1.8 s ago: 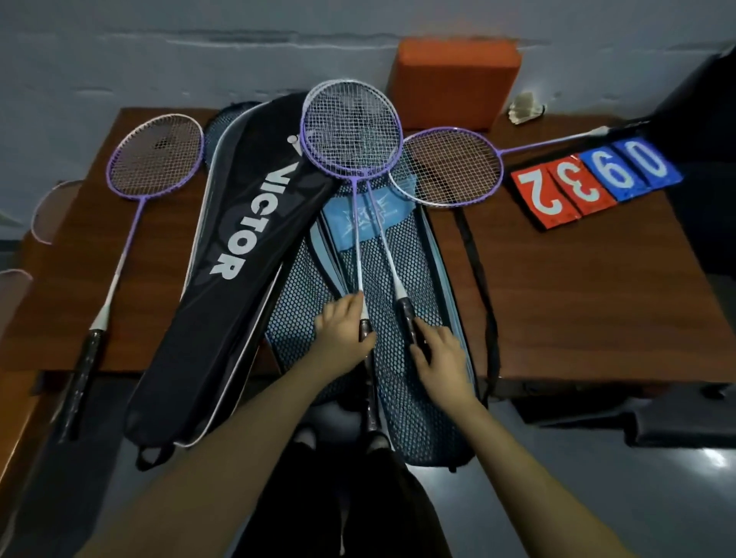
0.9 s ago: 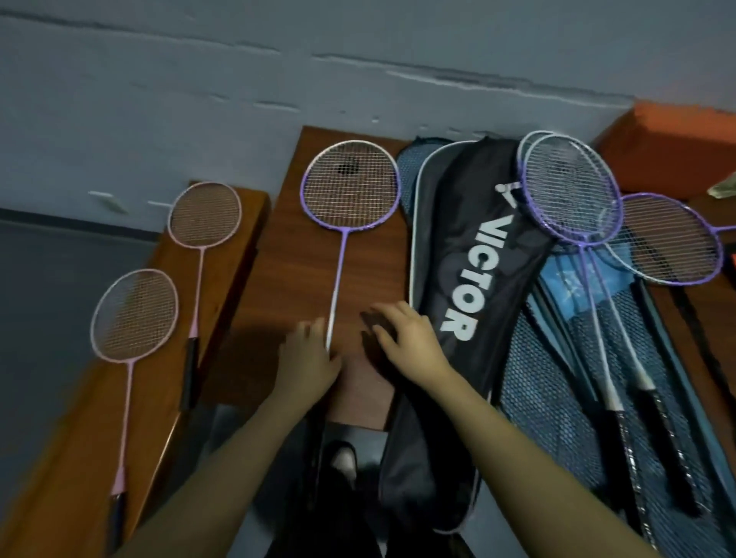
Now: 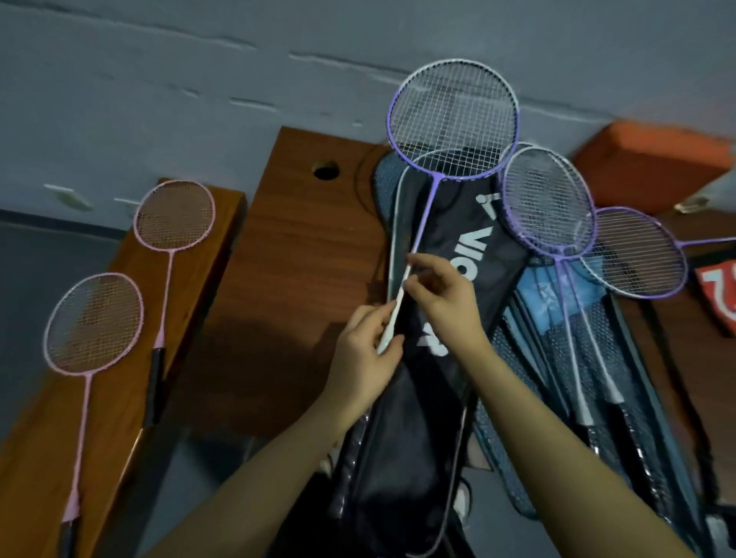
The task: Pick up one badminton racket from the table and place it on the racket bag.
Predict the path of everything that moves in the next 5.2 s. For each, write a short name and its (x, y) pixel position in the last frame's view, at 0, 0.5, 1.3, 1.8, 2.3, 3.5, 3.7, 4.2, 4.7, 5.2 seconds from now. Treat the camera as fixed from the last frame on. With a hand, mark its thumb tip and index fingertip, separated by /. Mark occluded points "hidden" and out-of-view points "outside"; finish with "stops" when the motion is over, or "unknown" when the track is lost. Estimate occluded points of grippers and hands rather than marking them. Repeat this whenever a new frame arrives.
purple and white badminton racket: (409, 265) (582, 304) (590, 313) (585, 327) stops
purple and white badminton racket: (713, 240) (713, 240) (708, 262) (678, 266) (679, 284) outside outside (614, 326) (615, 322) (707, 371)
left hand: (395, 336)/(395, 299) (586, 366)/(579, 336) (610, 381)/(594, 348) (644, 380)/(628, 345) (625, 389)/(623, 360) (734, 323)/(721, 286) (720, 316)/(701, 285) (561, 251)/(552, 232) (547, 257)/(539, 229) outside
right hand: (409, 282)/(406, 259) (629, 320)/(623, 304) (644, 370)/(631, 367) (651, 315)/(648, 289) (652, 302)/(650, 299) outside (734, 346)/outside (596, 277)/(597, 249) (580, 281)/(583, 256) outside

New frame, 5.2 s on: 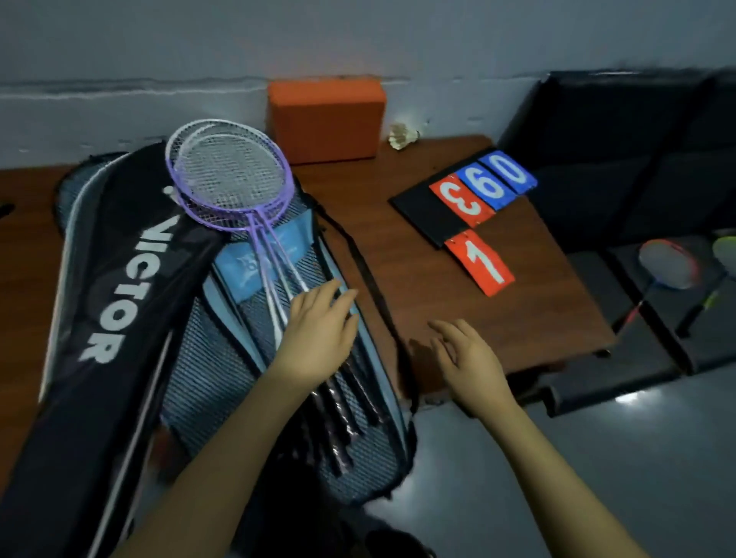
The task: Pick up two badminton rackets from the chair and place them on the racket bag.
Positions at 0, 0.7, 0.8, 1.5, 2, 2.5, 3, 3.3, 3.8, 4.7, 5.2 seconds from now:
red and blue badminton racket: (638, 303) (638, 303) (638, 303) (638, 303) (638, 297) (687, 276) (711, 271) (723, 262) outside outside (542, 333)
green and blue badminton racket: (713, 296) (713, 296) (713, 296) (713, 296) (713, 296) (713, 296) (712, 286) (728, 283) outside outside (610, 324)
left hand: (356, 314)/(355, 286) (594, 475)/(572, 455) (593, 458)/(579, 441) (662, 338)/(652, 332) (633, 327)/(624, 308) (680, 299)/(674, 287) (703, 294)/(699, 284) (717, 286)/(711, 276) outside outside (544, 459)/(514, 416)
right hand: (436, 341)/(429, 322) (709, 544)/(688, 530) (717, 534)/(696, 523) (716, 347)/(702, 344) (635, 308)/(634, 297) (687, 283)/(688, 273) (691, 299)/(708, 293) (715, 295)/(717, 293) outside outside (594, 426)/(588, 372)

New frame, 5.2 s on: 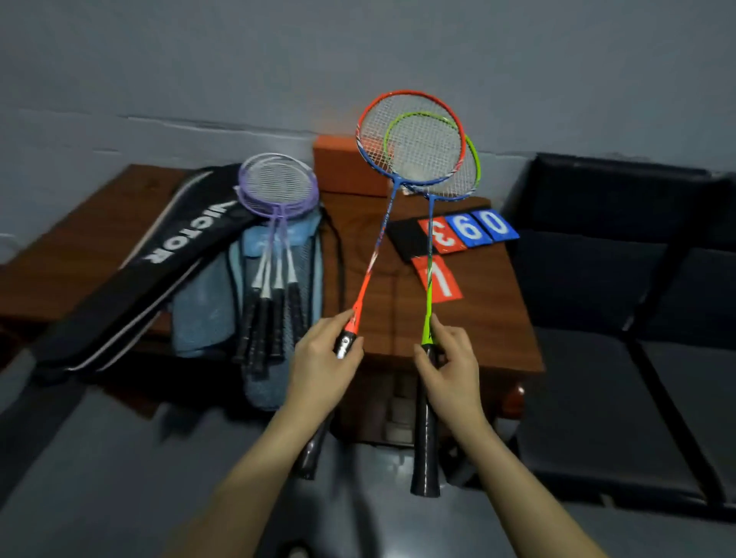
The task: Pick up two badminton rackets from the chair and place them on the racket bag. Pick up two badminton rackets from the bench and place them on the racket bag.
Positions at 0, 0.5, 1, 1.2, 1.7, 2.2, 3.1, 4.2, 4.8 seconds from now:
red and blue badminton racket: (375, 253) (242, 220) (262, 226) (270, 229) (280, 236) stops
green and blue badminton racket: (430, 265) (292, 223) (295, 233) (296, 235) (296, 247) stops
pink badminton racket: hidden (56, 223) (56, 223) (56, 223) (56, 223) (56, 223) (56, 223) (56, 223) (15, 278)
left hand: (359, 342)/(353, 312) (229, 276)/(222, 255) (261, 265)/(252, 247) (272, 273)/(262, 252) (278, 290)/(274, 259) (232, 298)/(239, 279) outside outside outside
right hand: (416, 347)/(428, 313) (294, 285)/(299, 257) (294, 275)/(302, 256) (292, 276)/(301, 257) (292, 286)/(300, 269) (282, 309)/(293, 299) outside outside outside/(30, 314)

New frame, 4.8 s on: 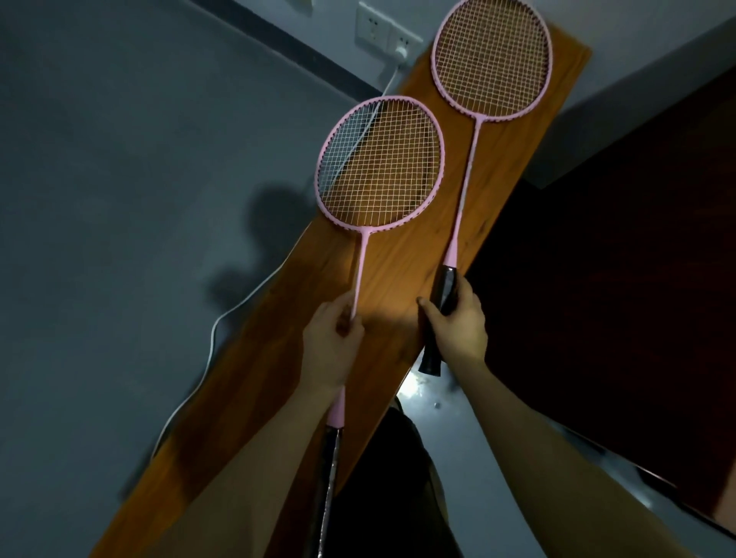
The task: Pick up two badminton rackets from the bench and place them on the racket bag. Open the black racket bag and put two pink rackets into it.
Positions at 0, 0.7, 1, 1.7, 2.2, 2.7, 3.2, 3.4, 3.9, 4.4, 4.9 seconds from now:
pink badminton racket: (354, 313) (411, 278) outside hidden hidden outside outside outside outside stops
pink badminton racket: (465, 190) outside hidden hidden hidden outside outside outside outside stops
left hand: (356, 317)/(354, 290) (423, 292)/(423, 224) unknown
right hand: (424, 296)/(460, 271) (616, 374)/(715, 297) unknown

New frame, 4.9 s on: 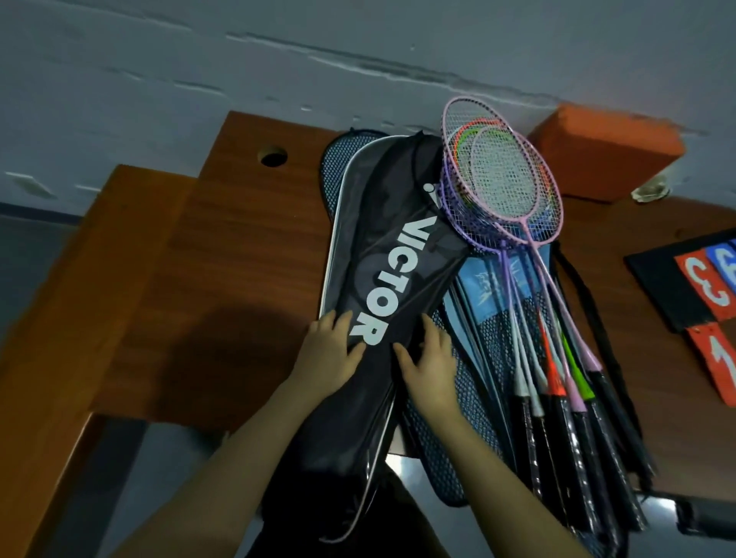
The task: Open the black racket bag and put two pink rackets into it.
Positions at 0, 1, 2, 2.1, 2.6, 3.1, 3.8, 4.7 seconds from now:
black Victor racket bag: (366, 331) (351, 331) (301, 313) (295, 316) (237, 319) (266, 329) (272, 328) (408, 326)
left hand: (361, 342)/(347, 307) (337, 308)/(332, 267) (303, 245)/(300, 217) (297, 248)/(296, 219) (220, 241)/(205, 208) (283, 290)/(270, 250) (266, 317)/(270, 286) (377, 260)/(388, 227)
right hand: (395, 344)/(421, 313) (383, 319)/(400, 288) (361, 282)/(390, 261) (358, 287)/(388, 265) (315, 265)/(336, 231) (330, 266)/(347, 233) (304, 297)/(345, 258) (458, 274)/(460, 244)

